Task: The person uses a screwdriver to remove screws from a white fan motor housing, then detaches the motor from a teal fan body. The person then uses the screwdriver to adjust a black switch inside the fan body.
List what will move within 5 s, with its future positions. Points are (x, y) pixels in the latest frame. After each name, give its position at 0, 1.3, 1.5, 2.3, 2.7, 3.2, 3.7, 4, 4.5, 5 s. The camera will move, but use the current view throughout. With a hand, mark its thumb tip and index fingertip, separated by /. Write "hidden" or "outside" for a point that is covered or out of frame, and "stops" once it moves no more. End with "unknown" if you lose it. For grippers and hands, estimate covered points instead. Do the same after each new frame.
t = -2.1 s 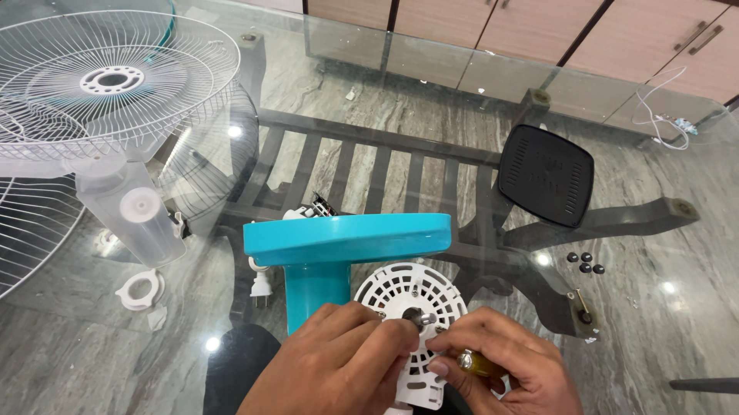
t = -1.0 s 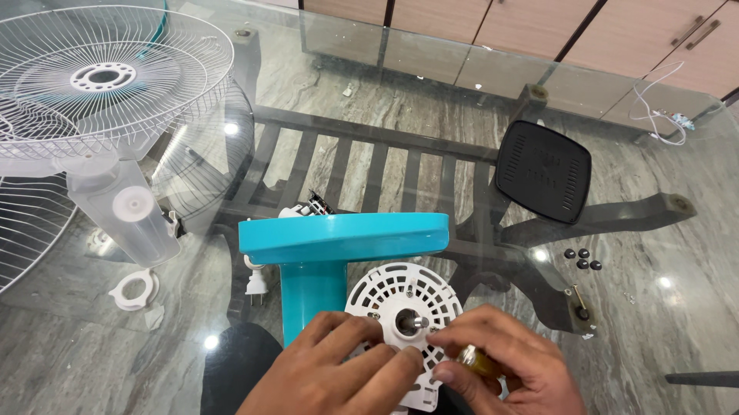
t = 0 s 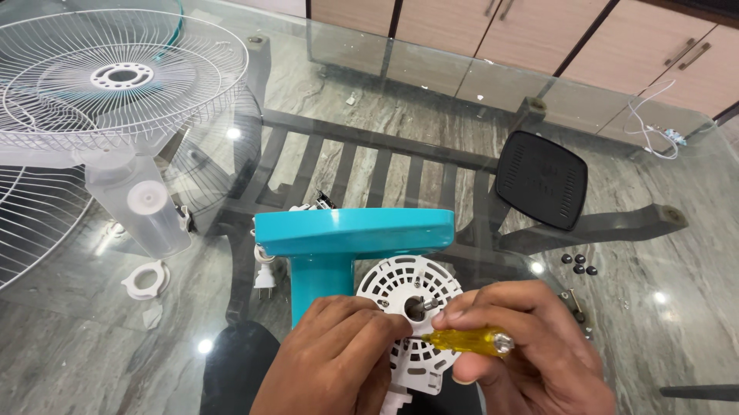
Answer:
yellow-handled screwdriver: (456, 340) (427, 352) (439, 355) (449, 335) (445, 336) (444, 334) (442, 337) (441, 339) (446, 335) (434, 348)
left hand: (389, 352)/(403, 331) (410, 349)/(412, 332) (412, 346)/(417, 331) (431, 354)/(413, 337) (425, 360)/(416, 332) (417, 342)/(421, 328) (417, 337)/(418, 329) (418, 341)/(417, 328) (421, 348)/(421, 324) (415, 342)/(411, 327)
right hand: (453, 353)/(454, 315) (446, 376)/(439, 344) (435, 367)/(445, 322) (485, 334)/(492, 320) (438, 348)/(474, 302) (435, 347)/(477, 308) (448, 340)/(478, 309) (432, 364)/(473, 306) (439, 349)/(494, 303) (450, 342)/(440, 314)

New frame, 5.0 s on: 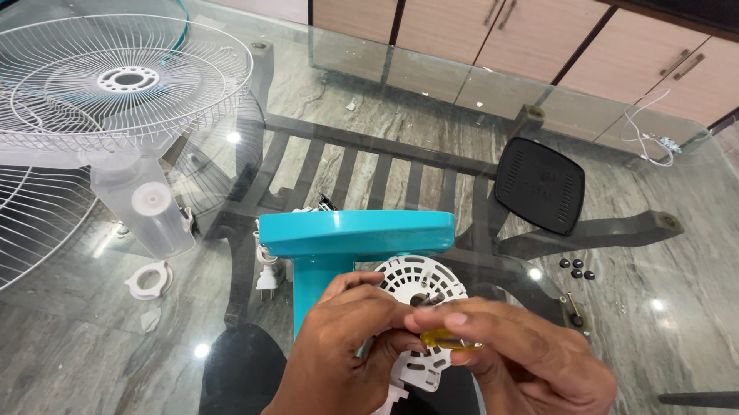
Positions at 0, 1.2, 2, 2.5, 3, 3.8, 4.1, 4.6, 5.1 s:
yellow-handled screwdriver: (441, 339) (447, 328) (439, 331) (435, 338) (442, 330) (434, 333) (439, 319) (433, 326) (425, 320)
left hand: (420, 337)/(417, 322) (429, 340)/(419, 321) (411, 329)/(420, 324) (413, 333)/(415, 327) (424, 334)/(431, 325) (412, 327)/(422, 319) (438, 336)/(422, 319) (411, 322)/(426, 310) (446, 326)/(426, 308)
right hand: (456, 334)/(447, 306) (428, 349)/(468, 292) (455, 359)/(474, 294) (464, 337)/(458, 326) (436, 344)/(472, 285) (420, 362)/(438, 306) (427, 340)/(445, 292) (442, 332)/(453, 302) (433, 334)/(429, 298)

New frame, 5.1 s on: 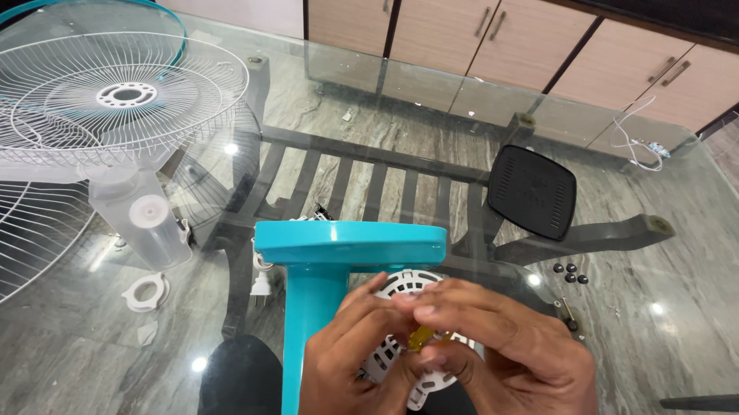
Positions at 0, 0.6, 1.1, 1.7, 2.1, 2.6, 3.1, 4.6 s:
yellow-handled screwdriver: (420, 337) (435, 332) (577, 340) (543, 331) (527, 326) (516, 327) (495, 329) (514, 324)
white fan motor housing: (413, 326) (414, 326) (426, 335) (393, 337) (418, 318) stops
left hand: (443, 341)/(423, 323) (430, 336)/(420, 320) (437, 336)/(426, 312) (407, 340)/(400, 330) (423, 310)/(432, 305) (406, 310)/(401, 272) (259, 336)/(245, 314) outside
right hand: (429, 351)/(424, 315) (426, 341)/(442, 299) (600, 290)/(583, 258) (473, 277)/(469, 252) (522, 278)/(511, 258) (491, 287)/(473, 275) (477, 284)/(447, 277) (472, 288)/(472, 272)

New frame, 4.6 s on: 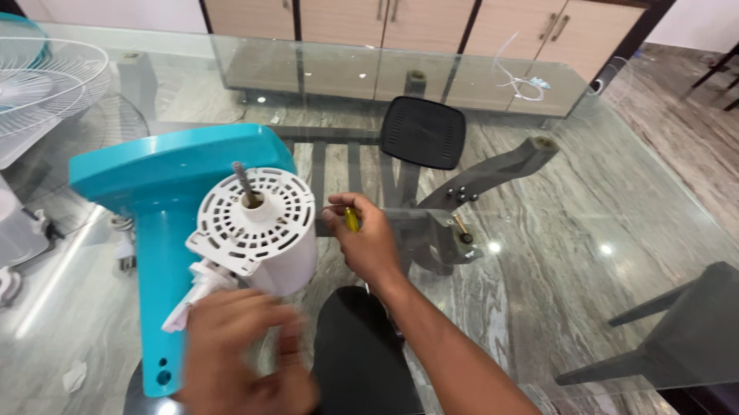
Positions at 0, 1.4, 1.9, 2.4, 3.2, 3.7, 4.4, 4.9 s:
yellow-handled screwdriver: (353, 227) (328, 265) (335, 388) stops
white fan motor housing: (261, 231) (261, 231) (249, 262) (202, 298) (153, 316) (121, 332) (66, 240) (90, 183)
teal fan body: (167, 202) (167, 202) (159, 181) (187, 152) (225, 126) (222, 138) (309, 184) (289, 220)
left hand: (296, 309)/(280, 314) (218, 406)/(160, 404) (153, 316)/(121, 282) (97, 313)/(108, 286) (209, 354)/(79, 302) (209, 355)/(91, 316) (109, 283)/(53, 226) (101, 226)/(69, 171)
right hand: (324, 211)/(328, 201) (320, 201)/(317, 199) (294, 269)/(279, 241) (238, 355)/(256, 269) (282, 161)/(323, 99) (274, 129)/(301, 73) (347, 206)/(370, 194) (280, 277)/(317, 257)

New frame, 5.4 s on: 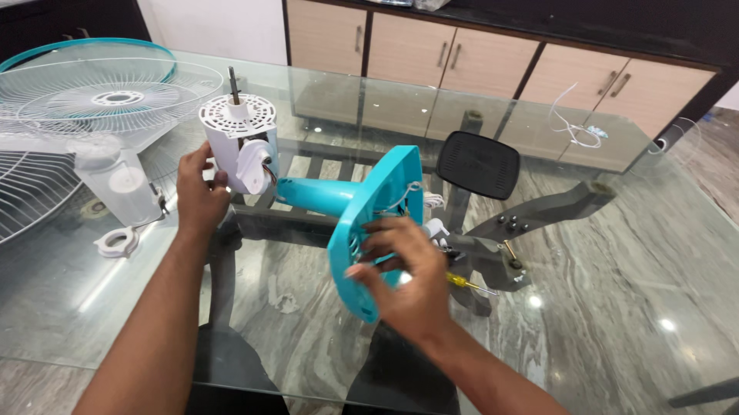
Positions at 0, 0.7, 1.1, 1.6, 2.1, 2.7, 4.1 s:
white fan motor housing: (241, 141) (242, 130) (260, 119) (266, 119) stops
teal fan body: (367, 217) (357, 218) (320, 226) (299, 236) (298, 236) (295, 230) (300, 224)
black push-button switch: (450, 255) (450, 255) (450, 255) (450, 255) (339, 296) (263, 231) (249, 257)
left hand: (222, 176)/(212, 140) (266, 165)/(226, 154) (254, 147)/(236, 141) (210, 147)/(192, 143) (243, 279)/(207, 223) (258, 259)/(257, 242) (233, 269)/(245, 236)
right hand: (348, 264)/(366, 247) (386, 224)/(407, 183) (377, 226)/(384, 195) (385, 244)/(387, 227) (357, 300)/(348, 264) (295, 221)/(289, 190) (283, 253)/(275, 222)

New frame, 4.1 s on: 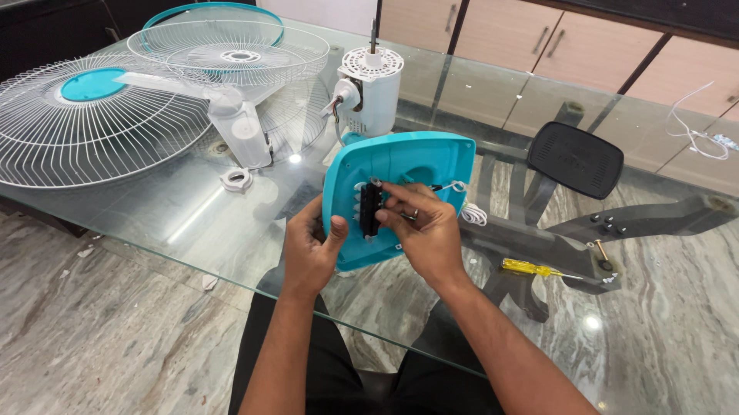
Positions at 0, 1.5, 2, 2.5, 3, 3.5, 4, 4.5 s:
yellow-handled screwdriver: (538, 270) (538, 270) (538, 270) (538, 270) (538, 270) (542, 261) (527, 237) (519, 234)
black push-button switch: (369, 209) (385, 206) (399, 205) stops
left hand: (345, 219)/(348, 194) (367, 219)/(347, 197) stops
right hand: (379, 216)/(379, 186) (451, 190)/(458, 173) (644, 288)/(637, 281) (679, 275)/(684, 268) (615, 248)/(618, 242) (507, 274)/(506, 256) (513, 246)/(505, 230) outside

